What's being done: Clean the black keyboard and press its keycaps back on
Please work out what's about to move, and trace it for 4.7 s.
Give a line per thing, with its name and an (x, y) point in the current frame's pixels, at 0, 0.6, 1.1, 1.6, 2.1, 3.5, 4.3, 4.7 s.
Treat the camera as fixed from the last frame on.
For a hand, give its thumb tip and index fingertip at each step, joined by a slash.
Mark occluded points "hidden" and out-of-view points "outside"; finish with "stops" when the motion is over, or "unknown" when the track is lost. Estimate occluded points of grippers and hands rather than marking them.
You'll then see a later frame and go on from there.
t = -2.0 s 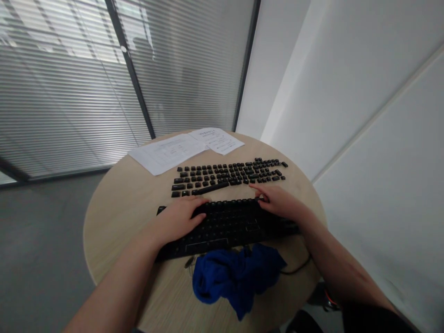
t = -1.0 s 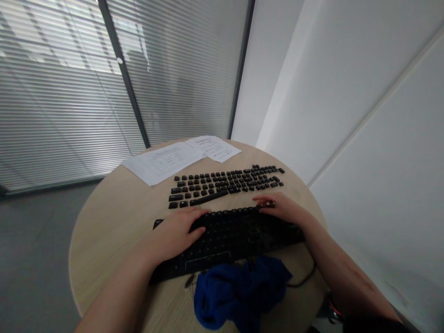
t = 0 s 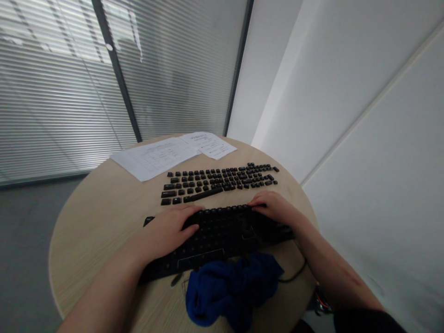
black keycap: (249, 164) (253, 160) (248, 164) (250, 164) (258, 202) (252, 208) stops
left hand: (197, 223)/(204, 209) (194, 214)/(200, 208) (194, 216)/(201, 210) (194, 217)/(200, 212) (199, 215)/(202, 212) (198, 217)/(201, 213) stops
right hand: (253, 209)/(247, 209) (255, 161)/(252, 160) (245, 164)/(246, 160) (254, 168)/(253, 166) (261, 204)/(261, 200) (259, 200)/(251, 195) (251, 161)/(253, 159) (252, 160)/(252, 158)

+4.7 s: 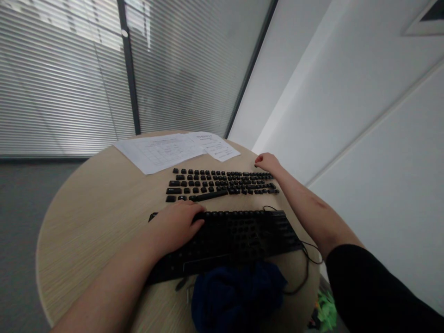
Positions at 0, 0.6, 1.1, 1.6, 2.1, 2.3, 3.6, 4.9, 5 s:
black keycap: (256, 165) (267, 209) (266, 211) (266, 211) (267, 212) (267, 212) (266, 210) hidden hidden
right hand: (257, 167)/(257, 165) (269, 210)/(267, 210) (268, 211)/(267, 212) (268, 212)/(267, 215) (268, 210)/(270, 215) (267, 211)/(269, 215) (267, 209)/(264, 205) (267, 217)/(254, 215) (268, 218)/(254, 215)

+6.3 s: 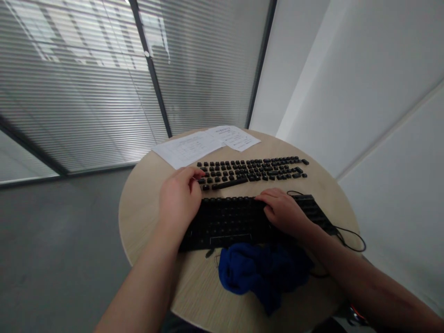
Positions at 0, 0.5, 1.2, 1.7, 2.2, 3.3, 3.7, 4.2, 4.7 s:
black keycap: (199, 164) (199, 164) (199, 164) (199, 164) (199, 164) (199, 164) (188, 154) (180, 208) (184, 210)
left hand: (193, 182)/(204, 176) (210, 204)/(219, 205) (209, 200)/(218, 202) (209, 198)/(217, 200) (186, 160)/(189, 160) (198, 166)/(200, 164) (188, 156)/(189, 153) (177, 212)/(178, 209) (181, 214)/(184, 212)
right hand: (268, 206)/(254, 201) (266, 206)/(254, 202) (265, 205)/(253, 201) (264, 205)/(252, 200) (269, 200)/(256, 199) (280, 195)/(272, 198) (286, 192)/(278, 195) (283, 196)/(275, 201) (283, 196)/(276, 201)

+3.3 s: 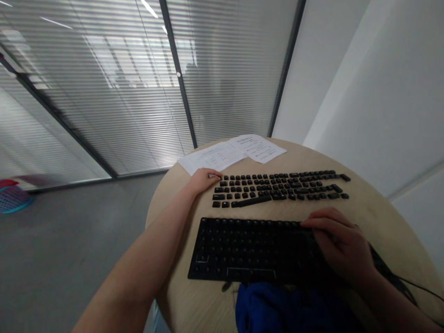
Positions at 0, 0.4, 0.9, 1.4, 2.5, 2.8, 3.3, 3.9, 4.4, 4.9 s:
black keycap: (221, 177) (210, 168) (200, 227) (204, 229) stops
black keycap: (226, 177) (226, 177) (226, 177) (226, 177) (226, 177) (226, 177) (226, 177) (226, 177) (226, 179) (213, 219)
left hand: (219, 179)/(221, 177) (210, 170)/(211, 166) (197, 232)/(198, 227) (200, 233)/(204, 231) (202, 236)/(206, 236) (202, 236)/(206, 236) (190, 234)/(205, 233) (186, 234)/(204, 233) (187, 235)/(205, 234) (185, 232)/(203, 231)
right hand: (315, 226)/(303, 229) (323, 222)/(311, 225) (319, 228)/(307, 232) (318, 228)/(309, 232) (311, 230)/(302, 235) (304, 230)/(296, 233) (289, 238)/(278, 238) (231, 176)/(230, 176) (229, 179)/(228, 179) (216, 217)/(214, 215)

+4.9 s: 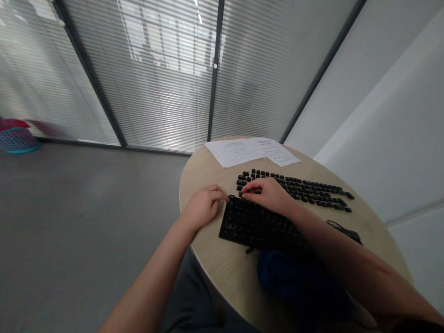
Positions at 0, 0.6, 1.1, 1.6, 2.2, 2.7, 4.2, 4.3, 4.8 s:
black keycap: (241, 194) (236, 204) stops
black keycap: (253, 171) (253, 171) (253, 171) (253, 171) (253, 171) (253, 170) (245, 202) (244, 203) (242, 205)
left hand: (215, 199)/(230, 202) (215, 203)/(228, 201) (216, 203)/(228, 202) (217, 205)/(231, 203) (221, 206)/(238, 206) (213, 197)/(223, 192) (219, 200)/(227, 198) stops
right hand: (244, 193)/(241, 191) (240, 206)/(235, 205) (239, 207)/(235, 208) (240, 204)/(237, 206) (266, 167)/(262, 166) (257, 169)/(254, 168) (249, 205)/(246, 205) (248, 206)/(245, 206) (246, 208)/(243, 208)

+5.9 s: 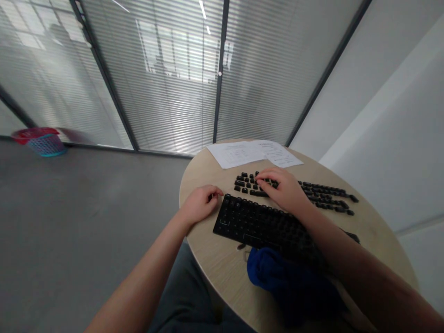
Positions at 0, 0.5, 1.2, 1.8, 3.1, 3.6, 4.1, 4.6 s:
black keycap: (257, 173) (257, 173) (253, 170) (243, 203) (243, 206) (244, 207) (249, 209) (249, 209)
left hand: (215, 198)/(223, 198) (214, 196)/(222, 196) (215, 197)/(223, 198) (215, 197)/(222, 198) (215, 198)/(221, 199) (215, 197)/(221, 198) (228, 205)/(238, 204) (244, 219)/(247, 208)
right hand: (259, 180)/(255, 182) (265, 170)/(264, 170) (256, 170)/(255, 170) (247, 207)/(243, 206) (245, 209)/(243, 211) (244, 211)/(244, 213) (259, 190)/(256, 192) (276, 171)/(273, 171)

